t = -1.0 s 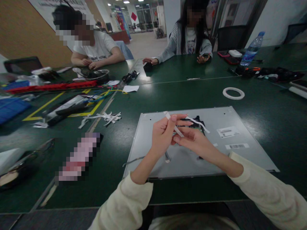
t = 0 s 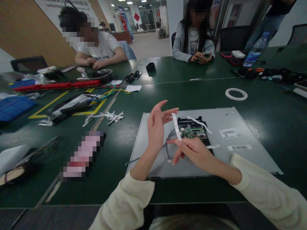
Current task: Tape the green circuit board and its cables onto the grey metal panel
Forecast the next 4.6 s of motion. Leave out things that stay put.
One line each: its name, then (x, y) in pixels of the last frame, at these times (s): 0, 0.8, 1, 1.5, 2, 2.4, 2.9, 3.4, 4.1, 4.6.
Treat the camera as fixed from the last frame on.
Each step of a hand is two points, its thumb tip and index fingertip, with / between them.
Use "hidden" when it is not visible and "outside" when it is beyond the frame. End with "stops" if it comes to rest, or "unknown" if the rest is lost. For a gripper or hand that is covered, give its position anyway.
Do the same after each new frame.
left hand: (158, 107)/(168, 102) (171, 112)/(175, 115) (170, 111)/(174, 113) (170, 110)/(174, 113) (181, 115)/(176, 105) (165, 107)/(174, 106) (174, 111)/(180, 114) (172, 110)/(179, 114) (177, 114)/(184, 113) (164, 106)/(175, 106)
right hand: (176, 143)/(168, 154) (175, 143)/(165, 141) (173, 148)/(167, 134) (174, 143)/(167, 144) (178, 142)/(167, 153) (177, 146)/(167, 152) (174, 144)/(168, 143) (176, 143)/(172, 129) (177, 139)/(167, 145) (177, 142)/(166, 144)

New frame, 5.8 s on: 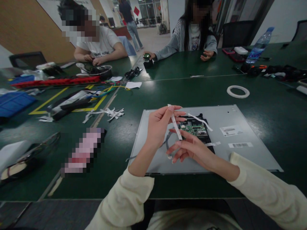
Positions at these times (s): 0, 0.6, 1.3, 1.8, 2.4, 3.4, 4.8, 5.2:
white tape strip: (175, 123) (177, 124) (179, 125) (179, 125) (180, 127) (181, 129) (172, 136) (172, 138)
left hand: (174, 106)/(181, 108) (179, 109)/(184, 112) (169, 108)/(179, 118) (173, 111)/(185, 123) (178, 115)/(183, 118) (183, 118)/(187, 123) (169, 122)/(174, 124) (169, 124)/(172, 124)
right hand: (174, 142)/(169, 132) (178, 135)/(167, 144) (177, 140)/(168, 146) (177, 141)/(169, 147) (177, 141)/(170, 141) (174, 145)/(165, 151) (174, 149)/(163, 153) (171, 162)/(157, 165)

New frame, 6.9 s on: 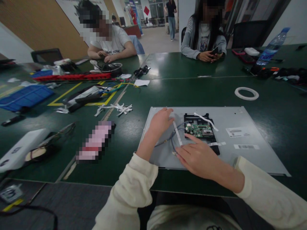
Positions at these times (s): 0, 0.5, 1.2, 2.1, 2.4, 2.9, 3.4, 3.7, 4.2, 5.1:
grey metal panel: (209, 139) (209, 139) (209, 139) (209, 139) (209, 139) (209, 139) (209, 139) (216, 133) (240, 125) hidden
green circuit board in black bracket with cables: (200, 130) (200, 130) (200, 130) (200, 130) (200, 130) (200, 130) (200, 130) (206, 123) (233, 115) hidden
white tape strip: (177, 134) (177, 136) (177, 136) (177, 136) (177, 136) (177, 136) (177, 136) (183, 124) (209, 111) hidden
white tape strip: (216, 144) (216, 144) (216, 144) (216, 144) (216, 144) (216, 144) (216, 144) (220, 139) hidden hidden
left hand: (172, 118)/(173, 111) (173, 111)/(175, 110) (174, 112)/(174, 105) (173, 112)/(173, 106) (170, 113)/(172, 110) (170, 113)/(169, 116) (171, 113)/(171, 117) (173, 114)/(172, 118) (174, 114)/(173, 120) (176, 115)/(174, 121)
right hand: (179, 155)/(177, 153) (247, 101)/(245, 96) (225, 100)/(227, 90) unknown

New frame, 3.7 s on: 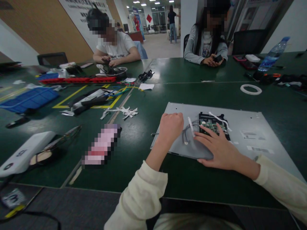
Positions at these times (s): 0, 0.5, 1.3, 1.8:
grey metal panel: (223, 137) (247, 129) hidden hidden
green circuit board in black bracket with cables: (213, 127) (240, 119) hidden hidden
white tape strip: (191, 127) (216, 115) hidden hidden
right hand: (200, 159)/(195, 140) (219, 140)/(218, 122) unknown

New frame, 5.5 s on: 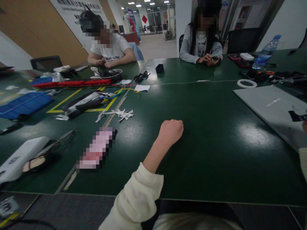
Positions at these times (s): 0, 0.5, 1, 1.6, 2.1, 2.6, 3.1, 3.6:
green circuit board in black bracket with cables: hidden hidden hidden (202, 135) (194, 131) (193, 131) (186, 123) (183, 120)
white tape strip: hidden hidden hidden (216, 149) (211, 143) (211, 143) (203, 140) (198, 147)
left hand: (183, 125)/(180, 130) (182, 124)/(179, 129) (181, 119)/(181, 118) (193, 125)/(190, 123) (183, 124)/(181, 121) (184, 123)/(183, 118) (175, 119)/(175, 115) (173, 116)/(173, 112)

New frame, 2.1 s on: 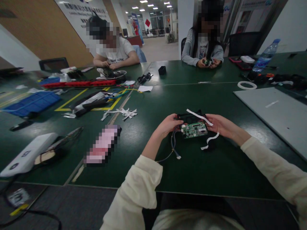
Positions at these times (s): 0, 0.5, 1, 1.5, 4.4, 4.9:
green circuit board in black bracket with cables: (194, 129) (193, 129) (186, 122) (184, 119) (186, 123) (186, 123)
white tape strip: (272, 104) (272, 104) (272, 104) (272, 104) hidden (222, 80)
white tape strip: (210, 141) (211, 140) (203, 138) (198, 144) (160, 127) (160, 127)
left hand: (183, 123)/(182, 119) (185, 122)/(184, 117) (177, 117)/(177, 113) (175, 115)/(174, 111) (178, 117)/(175, 115) (178, 117)/(176, 116)
right hand: (206, 117)/(204, 117) (211, 115)/(204, 116) (209, 127)/(201, 131) (203, 143)/(198, 137) unknown

